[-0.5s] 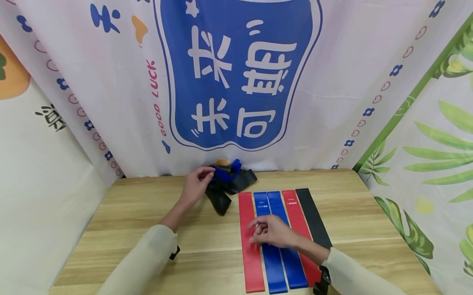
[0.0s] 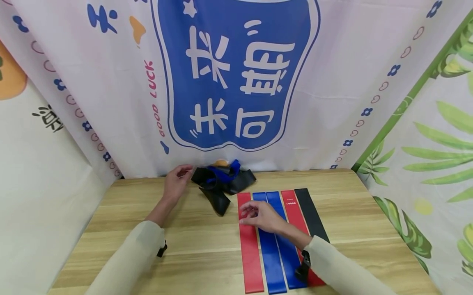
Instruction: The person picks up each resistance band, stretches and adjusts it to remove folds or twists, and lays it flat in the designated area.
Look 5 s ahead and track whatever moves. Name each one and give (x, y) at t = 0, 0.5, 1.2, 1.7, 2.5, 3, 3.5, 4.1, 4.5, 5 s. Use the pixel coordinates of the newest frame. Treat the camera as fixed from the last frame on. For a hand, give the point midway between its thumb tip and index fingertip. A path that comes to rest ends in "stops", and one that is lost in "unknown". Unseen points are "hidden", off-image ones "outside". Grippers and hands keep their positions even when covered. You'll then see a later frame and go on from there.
black resistance band: (211, 190) (211, 190) (210, 188) (209, 187) (206, 191) (206, 195) (205, 200) (207, 201) (209, 205) (211, 207)
left hand: (187, 168) (187, 169) (187, 170) (189, 170) (181, 171) (175, 175) (175, 181) (176, 188) (178, 191) (182, 201)
right hand: (234, 215) (224, 202) (212, 198) (210, 200) (216, 204) (224, 202) (223, 201) (234, 199) (237, 197) (239, 192)

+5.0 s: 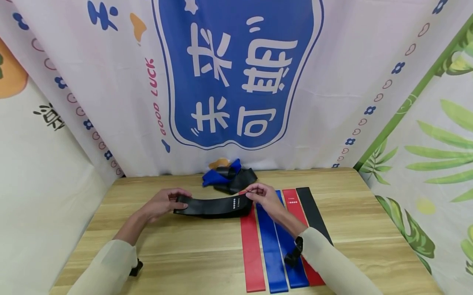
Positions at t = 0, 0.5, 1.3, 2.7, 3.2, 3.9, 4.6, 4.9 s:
black resistance band: (213, 207) (217, 209) (215, 209) (211, 211) (211, 213) (220, 221) (225, 232) (227, 234)
left hand: (183, 200) (186, 207) (186, 208) (176, 210) (175, 223) (187, 245) (202, 268) (208, 273)
right hand: (240, 191) (240, 192) (243, 191) (243, 191) (244, 190) (242, 184) (234, 187) (231, 187)

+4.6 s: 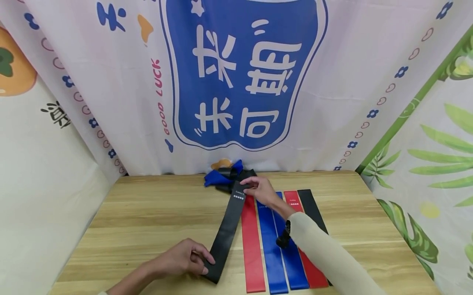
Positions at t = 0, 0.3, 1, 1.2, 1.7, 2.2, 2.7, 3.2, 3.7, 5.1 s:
black resistance band: (226, 232) (228, 234) (230, 238) (231, 240) stops
left hand: (203, 267) (209, 272) (216, 278) (218, 280) (219, 287) (223, 285) (222, 286) (219, 267) (208, 220) (212, 184)
right hand: (235, 187) (232, 188) (229, 193) (228, 194) (228, 196) (227, 197) (227, 198) (231, 195) (242, 186) (247, 175)

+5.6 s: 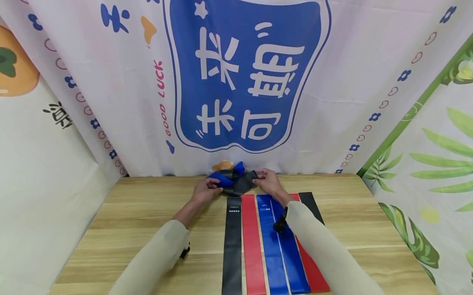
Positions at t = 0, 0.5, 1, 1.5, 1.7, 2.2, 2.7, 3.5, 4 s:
black resistance band: (240, 184) (241, 179) (241, 175) (239, 172) (237, 170) (232, 171) (227, 166) (223, 164) (223, 163)
blue resistance band: (223, 179) (228, 174) (225, 175) (220, 180) (219, 181) (218, 182) (213, 188) stops
left hand: (215, 185) (215, 177) (212, 173) (209, 168) (208, 166) (202, 161) (195, 159) (190, 158) (190, 159)
right hand: (247, 176) (248, 171) (247, 163) (246, 160) (245, 160) (242, 160) (241, 158) (239, 157) (239, 154)

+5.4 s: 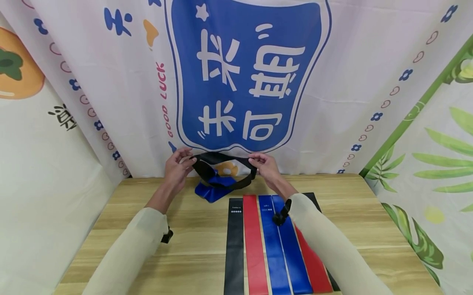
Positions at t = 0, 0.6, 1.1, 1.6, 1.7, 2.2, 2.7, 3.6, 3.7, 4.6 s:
black resistance band: (222, 161) (215, 167) (212, 168) (211, 169) (210, 169) (211, 174) (211, 176) (213, 181) (213, 182) (209, 184)
left hand: (188, 153) (189, 151) (187, 152) (186, 154) (186, 153) (185, 155) (182, 156) (182, 155) (183, 155) (177, 156)
right hand: (242, 158) (236, 172) (235, 180) (238, 175) (238, 174) (239, 173) (240, 175) (236, 184) (236, 185) (233, 186)

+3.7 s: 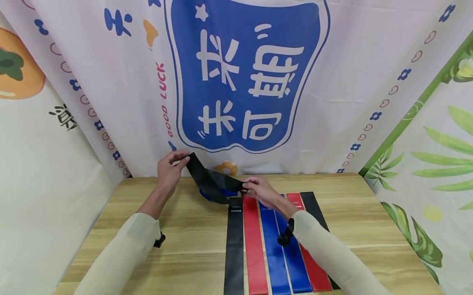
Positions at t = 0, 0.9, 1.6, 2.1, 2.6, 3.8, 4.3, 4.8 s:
black resistance band: (213, 181) (209, 184) (208, 186) stops
left hand: (183, 155) (177, 155) (178, 161) (177, 161) (177, 161) (175, 165) (173, 166) (172, 169)
right hand: (236, 184) (233, 185) (233, 188) (234, 191) (231, 190) (229, 187) (229, 194) (233, 190)

